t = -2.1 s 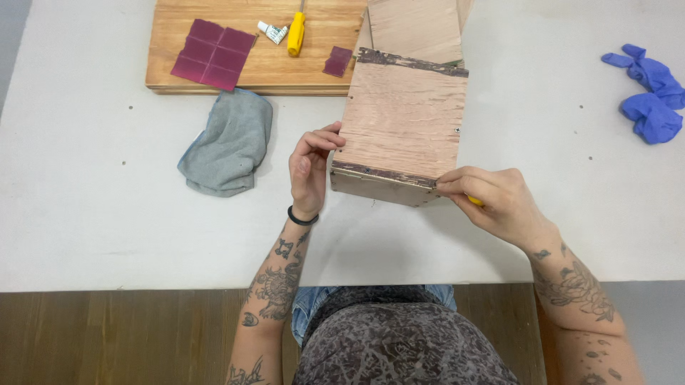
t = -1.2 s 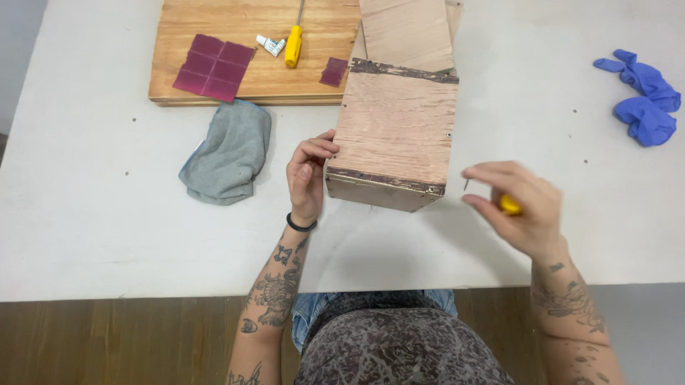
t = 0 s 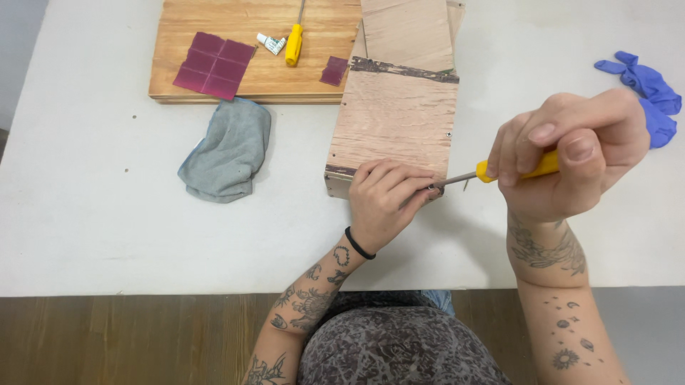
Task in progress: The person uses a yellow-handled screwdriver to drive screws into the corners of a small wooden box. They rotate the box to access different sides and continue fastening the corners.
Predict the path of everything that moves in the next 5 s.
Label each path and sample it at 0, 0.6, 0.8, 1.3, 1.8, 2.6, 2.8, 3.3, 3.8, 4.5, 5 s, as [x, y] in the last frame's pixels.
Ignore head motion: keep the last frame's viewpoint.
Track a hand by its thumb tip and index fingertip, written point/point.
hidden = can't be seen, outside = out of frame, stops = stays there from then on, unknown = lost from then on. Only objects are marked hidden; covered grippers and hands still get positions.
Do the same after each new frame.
long yellow-handled screwdriver: [498, 169] [495, 164] [486, 169] [469, 166] [460, 152] [468, 179] [474, 184] [498, 181] [483, 183] [481, 194] [484, 189]
left hand: [438, 187]/[431, 183] [435, 187]/[429, 182] [434, 188]/[427, 182] [421, 189]/[426, 166] [474, 168]/[469, 136] [465, 186]/[476, 165] [471, 210]/[483, 191] [502, 209]/[497, 202] [509, 201]/[504, 178] [487, 221]/[494, 193] [466, 214]/[479, 188]
right hand: [579, 134]/[537, 138] [523, 171]/[497, 129] [488, 173]/[494, 122] [459, 149]/[503, 112] [471, 128]/[470, 98] [537, 186]/[478, 159] [511, 194]/[504, 173] [565, 201]/[487, 191] [478, 202]/[498, 176] [573, 161]/[542, 202] [628, 261]/[569, 196]

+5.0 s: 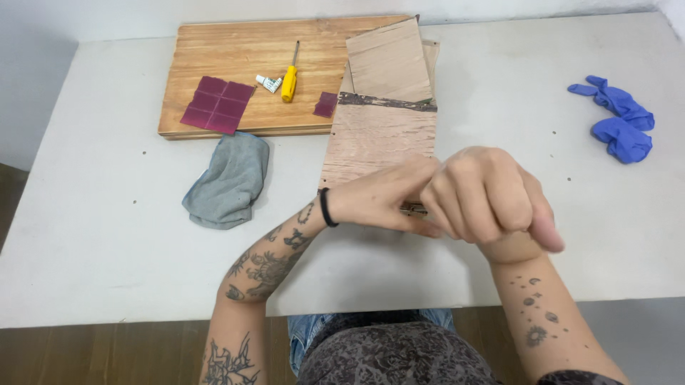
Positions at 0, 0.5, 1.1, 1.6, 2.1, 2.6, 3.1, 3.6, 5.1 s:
long yellow-handled screwdriver: [438, 200] [440, 196] [453, 182] [446, 189] [439, 195] [431, 202] [452, 204] hidden [438, 182]
left hand: [436, 226]/[448, 203] [406, 222]/[411, 161] [421, 222]/[420, 160] [411, 223]/[421, 164] [419, 217]/[422, 162] stops
right hand: [540, 251]/[505, 202] [525, 170]/[488, 194] [514, 204]/[476, 213] [455, 229]/[445, 226] [485, 213]/[470, 224] [524, 271]/[496, 230] [539, 219]/[485, 224] [490, 204]/[467, 220] [485, 199]/[468, 214]

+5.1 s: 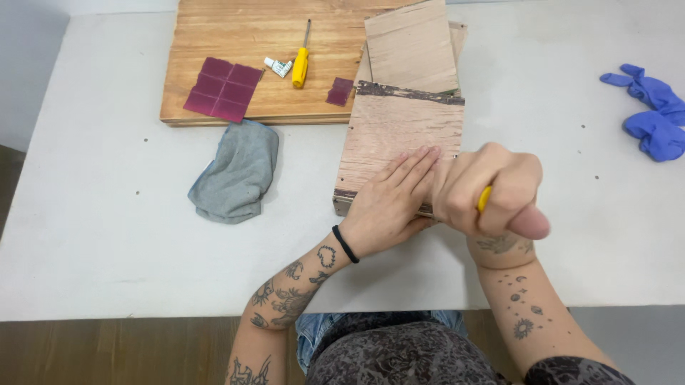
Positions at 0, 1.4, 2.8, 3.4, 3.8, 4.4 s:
long yellow-handled screwdriver: [473, 200] [465, 219] [504, 220] [505, 214] [472, 172] [500, 217]
right hand: [536, 232]/[503, 236] [628, 281]/[559, 240] [627, 246]/[571, 234] [598, 237]/[545, 232] [541, 161]/[508, 189] [634, 253]/[581, 240]

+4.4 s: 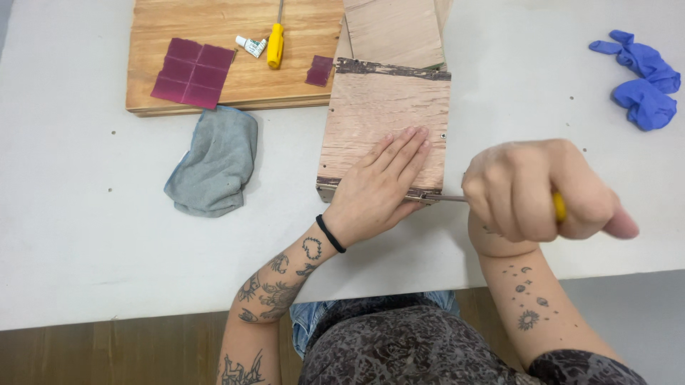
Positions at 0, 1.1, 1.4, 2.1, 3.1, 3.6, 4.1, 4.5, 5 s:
small plywood box: [386, 133] [373, 158] [373, 158] [373, 158] [379, 142] [380, 139] [389, 150] [385, 180] [371, 177]
long yellow-handled screwdriver: [492, 201] [540, 199] [491, 220] [446, 217] [453, 216] [454, 211] [480, 211] [473, 253] [479, 229]
left hand: [422, 204]/[430, 144] [415, 375]/[454, 365] [404, 358]/[439, 335] [378, 243]/[394, 195] [340, 72]/[347, 66] [339, 71]/[348, 57] [329, 107]/[332, 94] [316, 193]/[304, 168] [337, 263]/[310, 229]
right hand: [637, 238]/[578, 222] [504, 175]/[508, 175] [451, 208]/[447, 186] [410, 207]/[420, 176] [416, 201]/[429, 174] [414, 200]/[427, 174] [432, 200]/[452, 169] [442, 238]/[451, 212] [440, 217]/[440, 186]

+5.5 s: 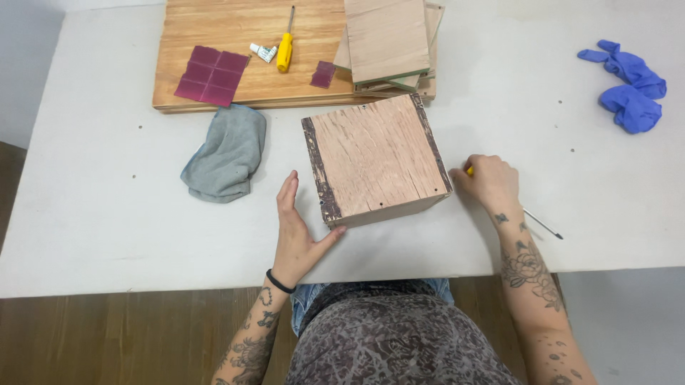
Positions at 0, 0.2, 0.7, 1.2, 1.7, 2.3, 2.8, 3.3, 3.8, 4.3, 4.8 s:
small plywood box: [376, 161] [379, 164] [394, 152] [393, 148] [391, 148] [374, 164] [369, 158] [391, 151] [407, 143] [404, 158] [390, 157]
long yellow-handled screwdriver: [505, 197] [494, 197] [510, 199] [503, 221] [490, 199] [462, 236] [460, 220] [492, 202] [495, 231] [499, 177] [521, 143]
left hand: [345, 225]/[295, 174] [357, 225]/[311, 176] [375, 213]/[325, 164] [373, 205]/[359, 171] [361, 212]/[353, 174] [307, 176]/[307, 130] [297, 123]/[310, 107] [334, 147]/[327, 112] [322, 122]/[336, 103] [366, 222]/[356, 197] [361, 221]/[360, 212]
right hand: [461, 172]/[468, 169] [452, 173]/[458, 172] [470, 183]/[476, 179] [464, 194]/[477, 189] [467, 176]/[461, 166] [437, 214]/[436, 197] [438, 203]/[432, 193] [467, 168]/[461, 157] [467, 200]/[463, 190] [462, 145]/[463, 128] [490, 136]/[491, 133]

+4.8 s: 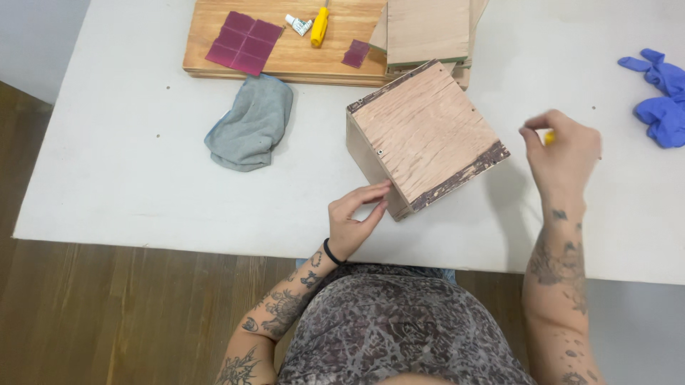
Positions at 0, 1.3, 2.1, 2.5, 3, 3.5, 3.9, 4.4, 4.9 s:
small plywood box: [425, 140] [428, 138] [426, 137] [417, 131] [407, 133] stops
long yellow-handled screwdriver: [557, 141] [458, 224] [481, 227] [542, 224] [470, 164] [451, 154] [418, 145] [423, 133] [418, 138]
small metal screw: hidden [431, 189] [420, 182] [420, 182] [389, 175] [395, 173] [398, 174] [457, 112] hidden
left hand: [388, 203]/[389, 193] [423, 209]/[422, 189] [426, 205]/[418, 188] [405, 199]/[397, 179] [399, 194]/[391, 184] [393, 189]/[391, 187] stops
right hand: [524, 133]/[526, 129] [421, 197]/[421, 200] [443, 205]/[450, 181] [680, 270]/[615, 251] [578, 128]/[521, 146] [514, 106]/[466, 136] [432, 126]/[405, 129] [409, 120]/[399, 77] [405, 132]/[412, 90]

